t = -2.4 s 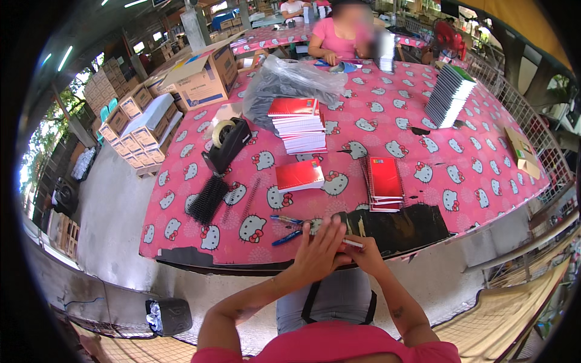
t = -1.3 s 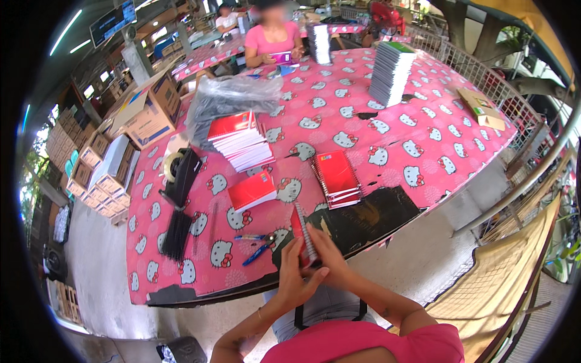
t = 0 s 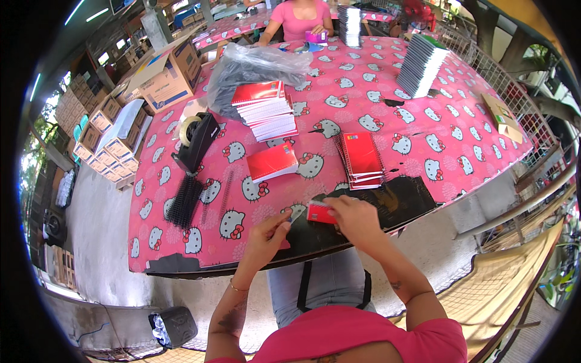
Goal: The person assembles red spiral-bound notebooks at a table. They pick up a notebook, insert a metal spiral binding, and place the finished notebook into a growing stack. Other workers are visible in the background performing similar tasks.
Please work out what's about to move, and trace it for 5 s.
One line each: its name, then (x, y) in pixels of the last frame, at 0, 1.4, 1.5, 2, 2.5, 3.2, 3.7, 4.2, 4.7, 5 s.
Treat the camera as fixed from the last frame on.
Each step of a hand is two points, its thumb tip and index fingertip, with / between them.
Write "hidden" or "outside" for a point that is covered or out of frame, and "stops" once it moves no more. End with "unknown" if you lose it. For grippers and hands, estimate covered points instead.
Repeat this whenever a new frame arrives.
red notebook: (330, 214) (369, 151) stops
red notebook: (271, 161) (323, 211) (322, 211) (320, 213) (315, 215) (309, 225) (310, 224) (312, 228) stops
blue-handled pliers: (286, 221) (274, 220) stops
black spiral coil: (226, 191) (234, 183) (240, 187) (280, 211) (286, 213) (290, 214) hidden hidden hidden hidden
left hand: (288, 228)/(288, 218) (238, 188)/(236, 176) (261, 204)/(262, 193) (285, 212)/(285, 205) (288, 218)/(286, 206) (292, 220)/(292, 215) (308, 239)/(288, 212) (322, 251)/(302, 216) (312, 233)/(308, 215) (317, 240)/(307, 216)
right hand: (332, 207)/(334, 198) (330, 213)/(328, 204) (331, 214)/(326, 206) (329, 215)/(324, 206) (325, 221)/(318, 211) (324, 226)/(317, 213) (324, 224)/(318, 210) (323, 225)/(319, 210) (327, 231)/(321, 218) (322, 231)/(316, 218)

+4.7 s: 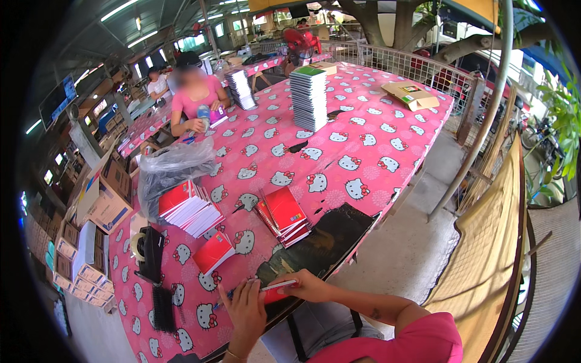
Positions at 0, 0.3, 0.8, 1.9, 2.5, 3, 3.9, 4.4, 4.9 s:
red notebook: (275, 292) (273, 293) (272, 287) (276, 291) (278, 288) (271, 290) (280, 271) (278, 275) (277, 279)
blue-handled pliers: (227, 298) (227, 298) (227, 298) (227, 298) (227, 298) (227, 298) (243, 308) (247, 308) (255, 283)
left hand: (268, 299)/(257, 286) (278, 302)/(259, 286) (278, 297)/(261, 281) (282, 295)/(273, 281) (282, 289)/(277, 282) (277, 296)/(258, 280) (249, 304)/(237, 294) (255, 310)/(240, 300) (268, 283)/(262, 277)
right hand: (281, 292)/(270, 283) (278, 293)/(268, 284) (277, 288)/(267, 278) (280, 294)/(272, 283) (285, 291)/(280, 282) (289, 288)/(284, 280) (272, 278)/(268, 269) (272, 276)/(267, 267) (269, 284)/(267, 274)

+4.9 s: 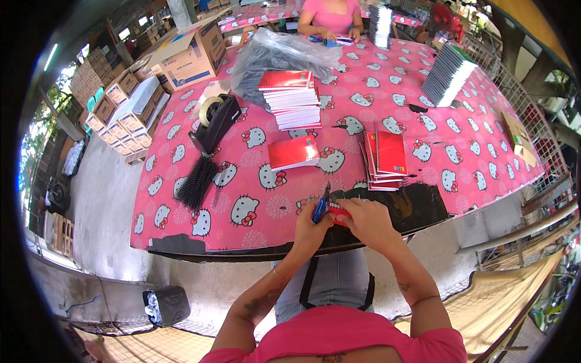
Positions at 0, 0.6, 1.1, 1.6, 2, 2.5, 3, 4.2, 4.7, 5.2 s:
red notebook: (347, 215) (347, 216) (356, 219) (381, 149) (387, 151) stops
red notebook: (293, 152) (293, 152) (293, 152) (289, 150) (350, 214) (344, 218) (341, 217) (336, 222) (336, 221) (333, 226)
blue-handled pliers: (321, 206) (329, 233) (300, 224) (278, 211) stops
black spiral coil: (219, 187) (219, 187) (219, 187) (219, 187) (219, 187) (216, 183) (299, 210) (302, 211) (292, 209) (303, 206)
left hand: (333, 213)/(329, 204) (314, 222)/(327, 224) (306, 229)/(307, 211) (289, 174)/(292, 158) (328, 216)/(334, 198) (223, 186)/(220, 181) (302, 216)/(303, 205) (306, 216)/(308, 211) (308, 221)/(310, 211) (319, 223)/(312, 201)
right hand: (339, 216)/(342, 205) (342, 211)/(341, 203) (358, 211)/(357, 201) (393, 142)/(404, 133) (352, 220)/(355, 203) (353, 218)/(357, 211) (348, 219)/(345, 210) (344, 225)/(338, 216) stops

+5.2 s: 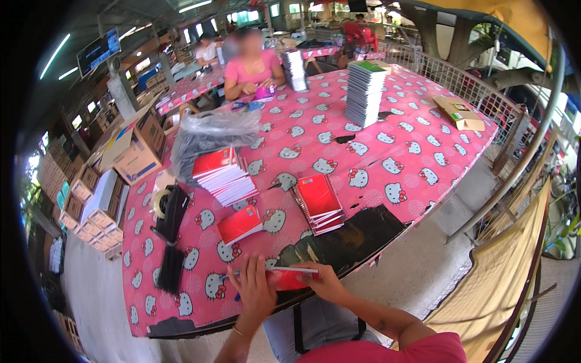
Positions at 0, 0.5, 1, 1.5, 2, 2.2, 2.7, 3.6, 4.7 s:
red notebook: (290, 278) (294, 278) (295, 274) (293, 278) (301, 265) (296, 270) (292, 273) (292, 269) (289, 263)
black spiral coil: (257, 270) (257, 274) (257, 270) (258, 266) (258, 263) (278, 266) (285, 268) hidden hidden
left hand: (277, 279)/(264, 263) (272, 280)/(270, 269) (290, 277)/(260, 253) (303, 282)/(274, 255) (317, 277)/(292, 248) (323, 286)/(304, 257) (327, 292)/(309, 262) (278, 276)/(278, 261) (249, 289)/(243, 275)
right hand: (298, 274)/(293, 264) (304, 275)/(298, 268) (300, 273)/(294, 263) (296, 279)/(291, 267) (303, 271)/(296, 260) (305, 270)/(297, 260) (304, 270)/(295, 260) (290, 271)/(281, 261) (288, 259)/(284, 251)

